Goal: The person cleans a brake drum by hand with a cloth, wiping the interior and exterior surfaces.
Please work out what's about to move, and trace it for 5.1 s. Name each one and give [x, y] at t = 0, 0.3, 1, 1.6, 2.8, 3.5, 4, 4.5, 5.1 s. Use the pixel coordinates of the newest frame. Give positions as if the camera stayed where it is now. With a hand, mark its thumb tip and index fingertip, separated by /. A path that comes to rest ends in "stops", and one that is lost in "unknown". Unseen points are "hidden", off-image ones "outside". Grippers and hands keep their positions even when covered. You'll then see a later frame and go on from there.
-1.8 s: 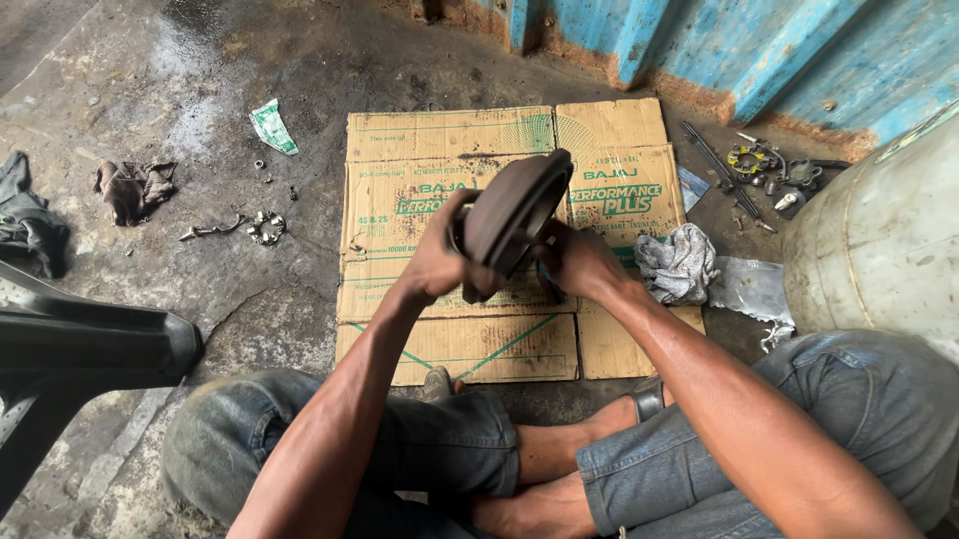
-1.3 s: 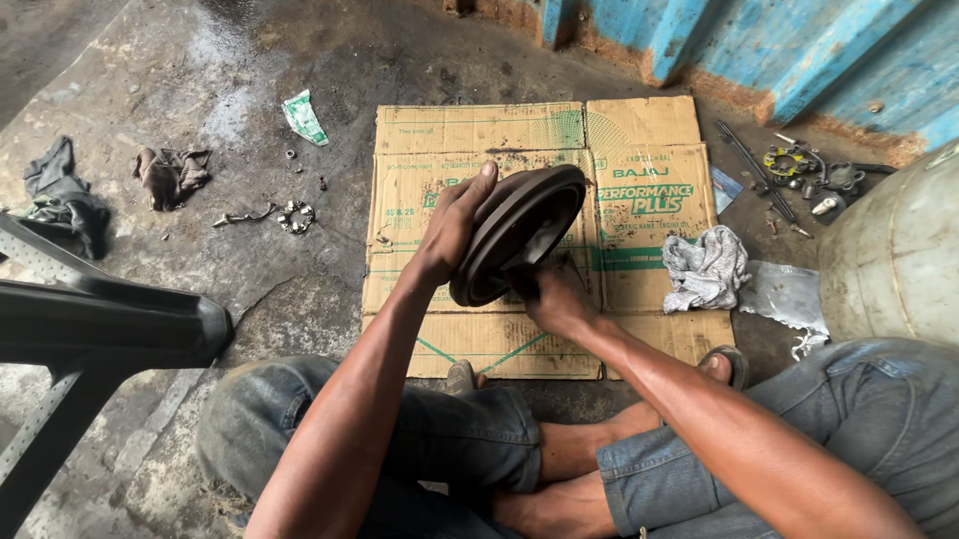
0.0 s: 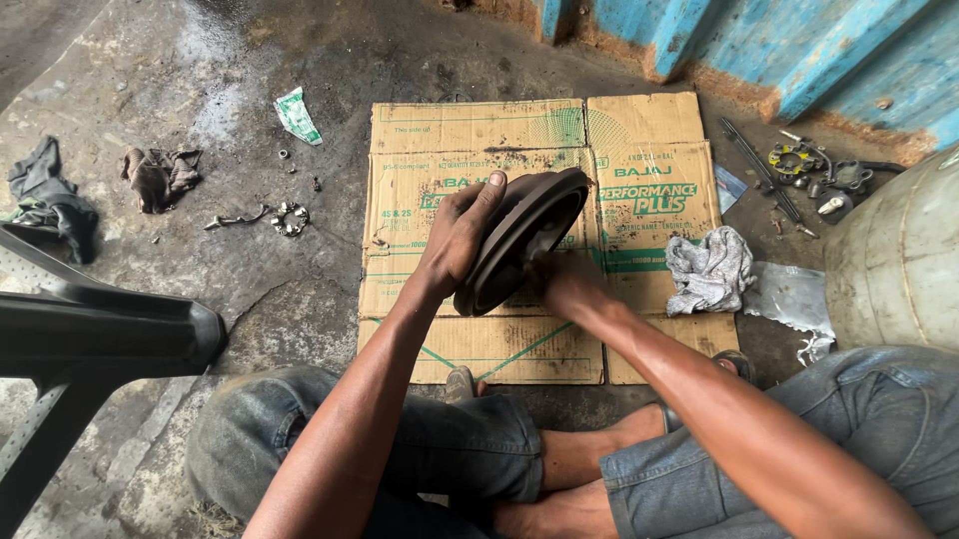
right hand: [531, 275]/[524, 274] [524, 278]/[508, 275] [511, 286]/[508, 290] [514, 277]/[509, 276] [519, 275]/[527, 278] [513, 285]/[514, 279] [507, 282]/[508, 282] [505, 281]/[503, 283] [516, 284]/[518, 282]

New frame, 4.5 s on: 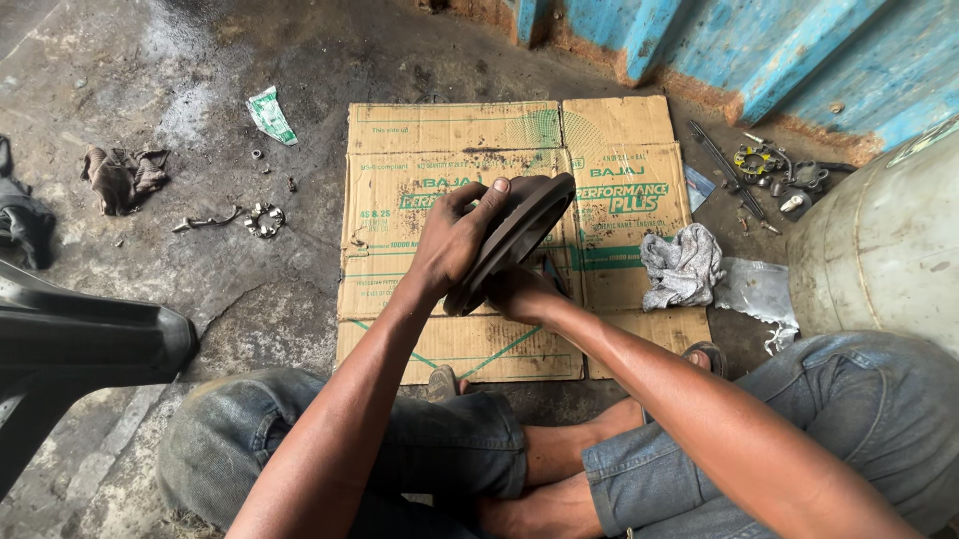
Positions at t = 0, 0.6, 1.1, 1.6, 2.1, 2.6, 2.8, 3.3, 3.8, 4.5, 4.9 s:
small dark scrubbing cloth: hidden hidden hidden [522, 255] [517, 278] [516, 268] [508, 277] [518, 264] [528, 252] stops
right hand: [492, 278]/[490, 281] [504, 281]/[505, 280] [509, 282]/[509, 281] [527, 267]/[531, 260] [511, 275]/[498, 264] [507, 269]/[507, 265] [501, 269]/[499, 270] [504, 273]/[503, 262] [519, 248]/[523, 253] [508, 270]/[505, 261] [520, 250]/[524, 248]

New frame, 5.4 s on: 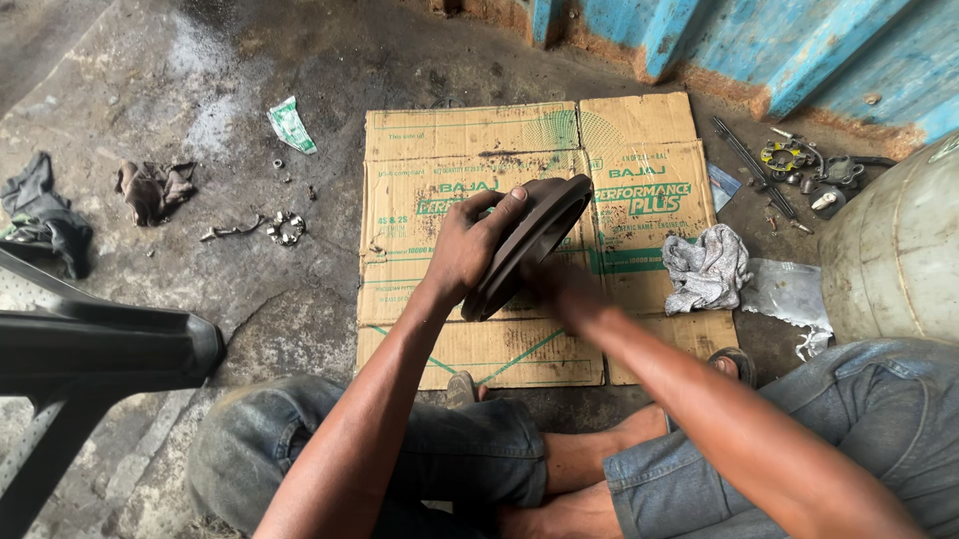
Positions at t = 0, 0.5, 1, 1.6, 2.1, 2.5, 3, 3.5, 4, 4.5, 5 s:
dark round brake drum: [527, 244] [530, 243] [524, 243] [517, 256] stops
small dark scrubbing cloth: [541, 253] [540, 252] [539, 252] [533, 282] [528, 284] [523, 295] stops
left hand: [518, 190]/[516, 208] [519, 191]/[518, 211] [506, 187]/[500, 202] [525, 238]/[504, 194] [478, 178]/[500, 201] [491, 174]/[507, 199] [500, 175]/[508, 197] stops
right hand: [526, 280]/[523, 265] [531, 262]/[539, 271] [540, 259]/[546, 243] [529, 282]/[530, 282] [527, 297]/[527, 292] [519, 291]/[521, 295] [519, 290]/[522, 293] [514, 294]/[516, 297] [515, 296]/[515, 295] [521, 288]/[520, 290] [520, 296]/[512, 294]

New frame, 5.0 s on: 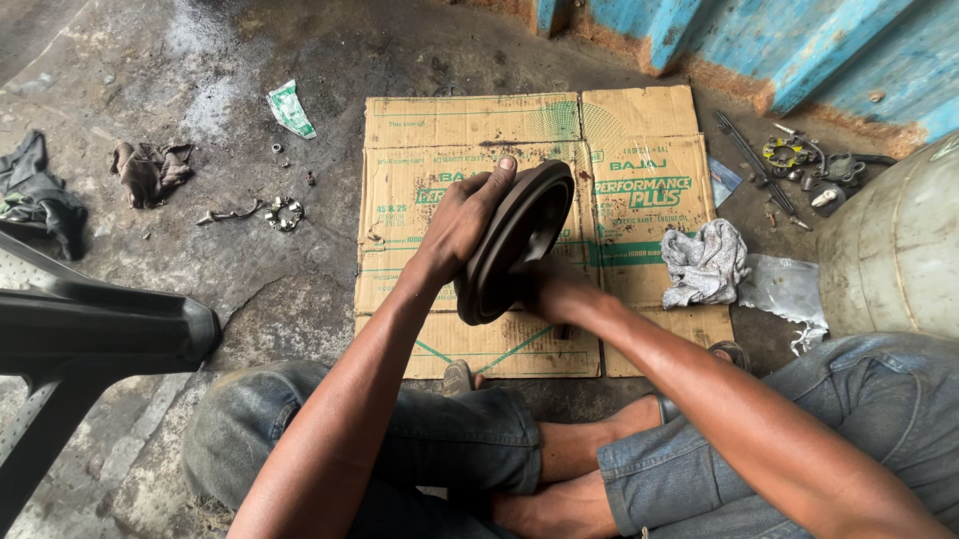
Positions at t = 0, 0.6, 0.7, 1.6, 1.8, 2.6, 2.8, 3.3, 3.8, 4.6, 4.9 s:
small dark scrubbing cloth: [520, 280] [522, 281] [524, 278] [535, 270] [554, 256] [535, 277] [535, 270] [532, 281] [537, 279] [527, 284] [529, 282]
left hand: [507, 161]/[510, 187] [508, 162]/[510, 188] [508, 162]/[511, 189] [507, 166]/[503, 187] [485, 172]/[507, 183] [464, 173]/[491, 204] [459, 171]/[486, 197] [468, 172]/[497, 187] [475, 175]/[498, 178] [480, 181]/[498, 178] [484, 177]/[505, 182]
right hand: [520, 287]/[512, 284] [516, 285]/[514, 283] [515, 289]/[510, 290] [524, 271]/[532, 271] [549, 257]/[548, 245] [536, 288]/[535, 285] [533, 290]/[545, 290] [532, 294]/[550, 306] [536, 290]/[535, 286] stops

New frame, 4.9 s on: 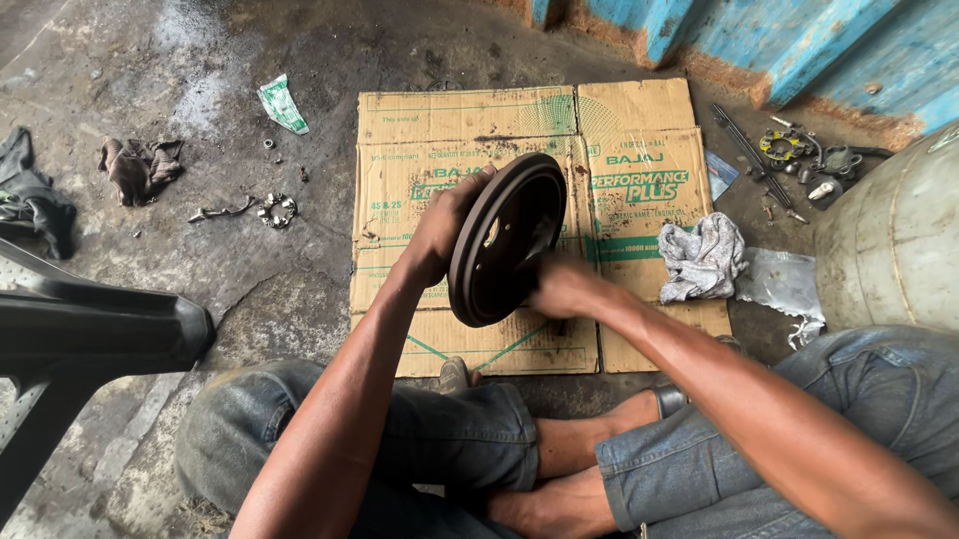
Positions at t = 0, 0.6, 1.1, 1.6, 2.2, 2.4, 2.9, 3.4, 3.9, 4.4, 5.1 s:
small dark scrubbing cloth: [526, 280] [525, 296] [520, 291] [525, 292] [521, 292] [528, 286] [523, 285] [523, 285] [531, 281] [528, 289] [568, 245]
left hand: [478, 175]/[500, 180] [489, 175]/[513, 186] [493, 176]/[514, 196] [491, 167]/[515, 190] [497, 174]/[514, 184] [500, 170]/[518, 200] [500, 172]/[518, 195] [498, 172]/[518, 191] [498, 173]/[516, 204] [498, 175]/[518, 197] [478, 194]/[508, 217]
right hand: [533, 289]/[533, 288] [531, 309]/[532, 295] [534, 300]/[531, 296] [525, 307]/[532, 304] [529, 301]/[524, 289] [539, 293]/[532, 286] [525, 291]/[528, 295] [521, 302]/[524, 296] [522, 298]/[522, 293] [523, 305]/[519, 293] [576, 262]/[574, 255]

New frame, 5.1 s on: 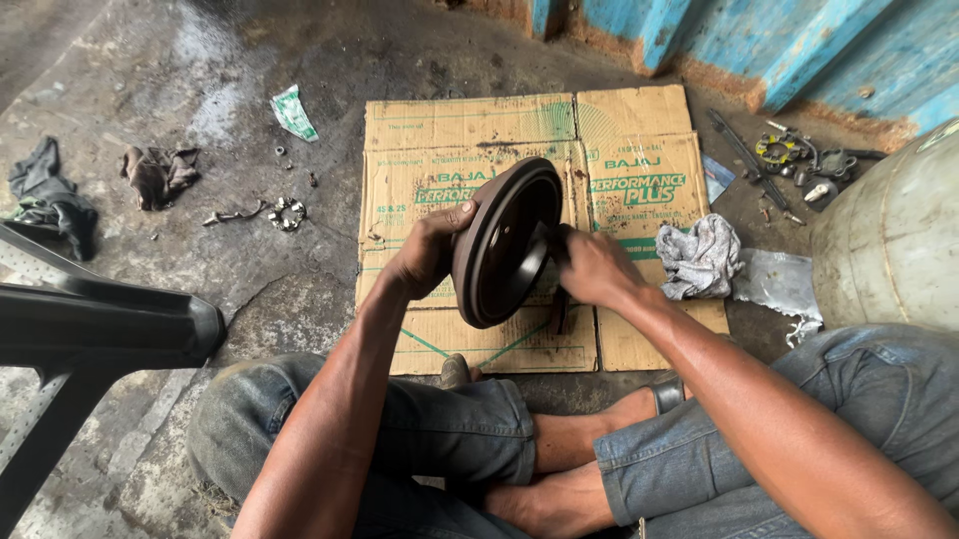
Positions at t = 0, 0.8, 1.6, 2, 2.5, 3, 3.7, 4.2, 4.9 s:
dark round brake drum: [508, 243] [483, 259] [493, 257] [493, 257] [500, 259] [506, 259] stops
small dark scrubbing cloth: [557, 249] [527, 293] [513, 302] [523, 291] [529, 289] [524, 294] [521, 309] [519, 299] [528, 276]
left hand: [467, 200]/[497, 221] [449, 196]/[478, 197] [469, 194]/[495, 202] [471, 192]/[497, 202] [484, 201]/[506, 198] [503, 211]/[524, 202] [508, 220]/[522, 204] [506, 207]/[525, 199] [514, 222]/[536, 194]
right hand: [566, 265]/[564, 258] [530, 303]/[524, 290] [509, 301]/[509, 295] [517, 304]/[504, 303] [525, 304]/[515, 303] [525, 308]/[527, 302] [524, 317]/[524, 312] [533, 310]/[525, 301] [514, 281]/[530, 243]

